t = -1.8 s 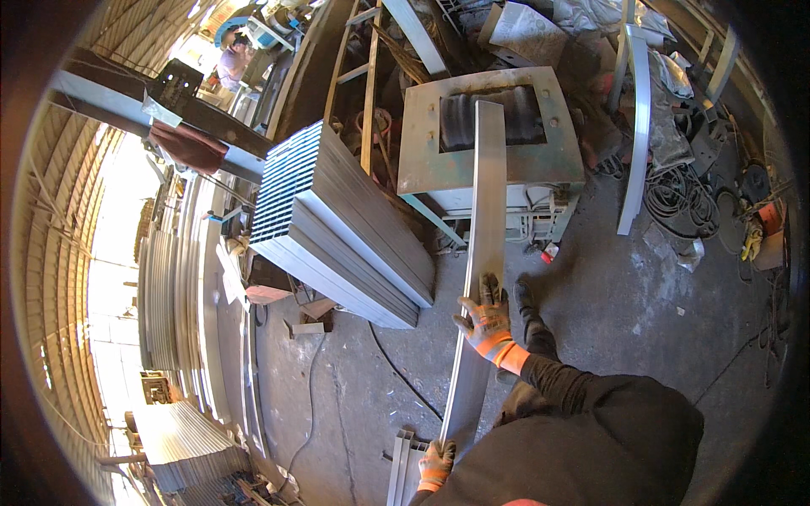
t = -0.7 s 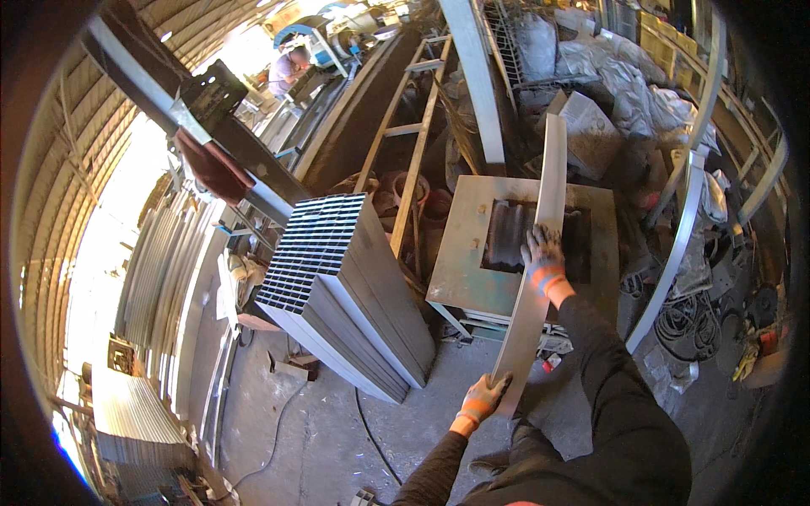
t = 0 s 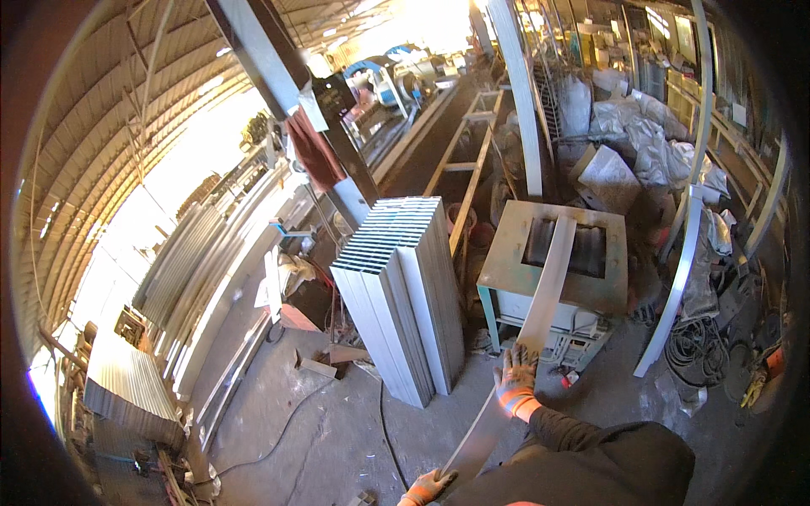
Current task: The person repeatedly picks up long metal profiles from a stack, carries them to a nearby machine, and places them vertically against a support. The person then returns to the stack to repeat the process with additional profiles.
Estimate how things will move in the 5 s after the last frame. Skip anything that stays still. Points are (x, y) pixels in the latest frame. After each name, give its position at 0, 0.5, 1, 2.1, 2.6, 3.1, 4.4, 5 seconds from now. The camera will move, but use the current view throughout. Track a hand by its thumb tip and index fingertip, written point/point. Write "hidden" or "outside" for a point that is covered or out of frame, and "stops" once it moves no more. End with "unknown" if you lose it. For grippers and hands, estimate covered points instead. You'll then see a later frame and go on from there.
long rectangular metal profile: (524, 354) (477, 403) (274, 299) (556, 277) (542, 313) (519, 372) (541, 331) (451, 438)
left hand: (453, 475)/(443, 464) (393, 501)/(384, 498) (357, 464)/(317, 455) (513, 351)/(510, 359) (485, 416)/(480, 419) (435, 484)/(431, 493) (495, 432)/(510, 437) (360, 501)/(358, 491)
right hand: (495, 370)/(510, 349) (472, 426)/(457, 404) (340, 348)/(339, 328) (551, 234)/(563, 222) (538, 276)/(552, 260) (509, 359)/(525, 336) (534, 300)/(544, 284) (451, 399)/(470, 397)

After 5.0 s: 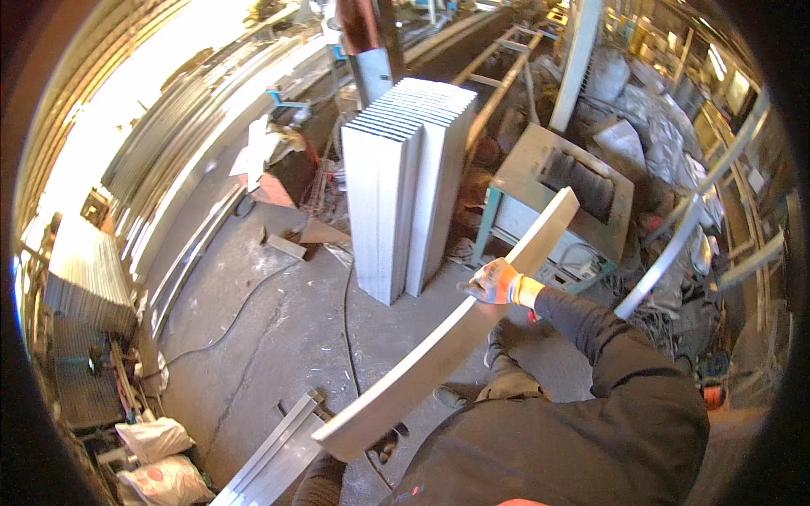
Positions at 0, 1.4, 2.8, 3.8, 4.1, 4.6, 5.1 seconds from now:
long rectangular metal profile: (462, 331) (416, 199) (407, 188) (438, 193) (440, 192) (435, 192) (433, 193)
left hand: (352, 400)/(347, 386) (413, 157)/(407, 150) (423, 136)/(434, 127) (422, 139)/(432, 124) (419, 139)/(431, 125) (421, 139)/(429, 132) (416, 136)/(429, 124)
right hand: (464, 288)/(481, 291) (423, 203)/(429, 198) (449, 360)/(459, 369) (494, 332)/(490, 343) (486, 339)/(485, 351) (500, 311)/(499, 321) (486, 338)/(482, 349)

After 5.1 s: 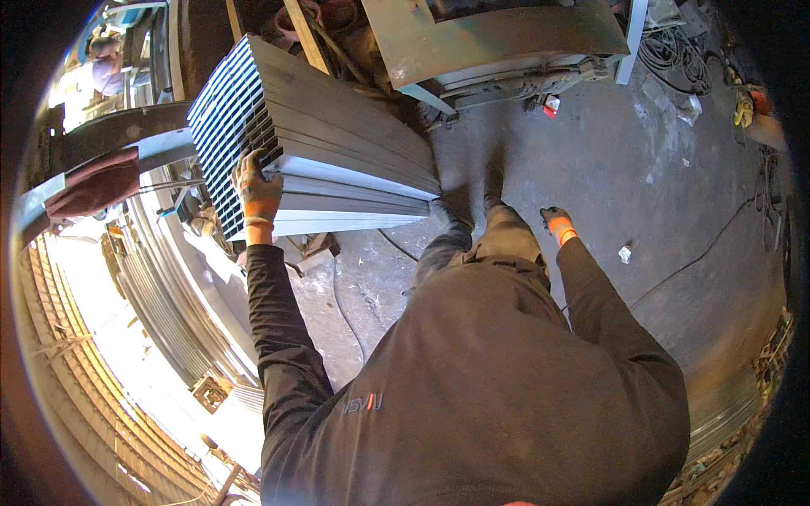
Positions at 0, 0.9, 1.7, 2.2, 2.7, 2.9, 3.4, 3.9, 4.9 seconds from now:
long rectangular metal profile: (634, 28) (634, 28) (634, 28) (634, 28) (634, 28) outside (650, 20) (662, 43) (596, 92)
left hand: (271, 171)/(261, 147) (290, 130)/(265, 122) (573, 206)/(561, 175) (701, 113)/(699, 82) unknown
right hand: (541, 208)/(544, 218) (566, 226)/(565, 230) (624, 240)/(620, 239) (673, 217)/(668, 220) (709, 206)/(706, 209) (716, 182)/(712, 188) (727, 136)/(726, 129) (735, 72)/(720, 53) unknown

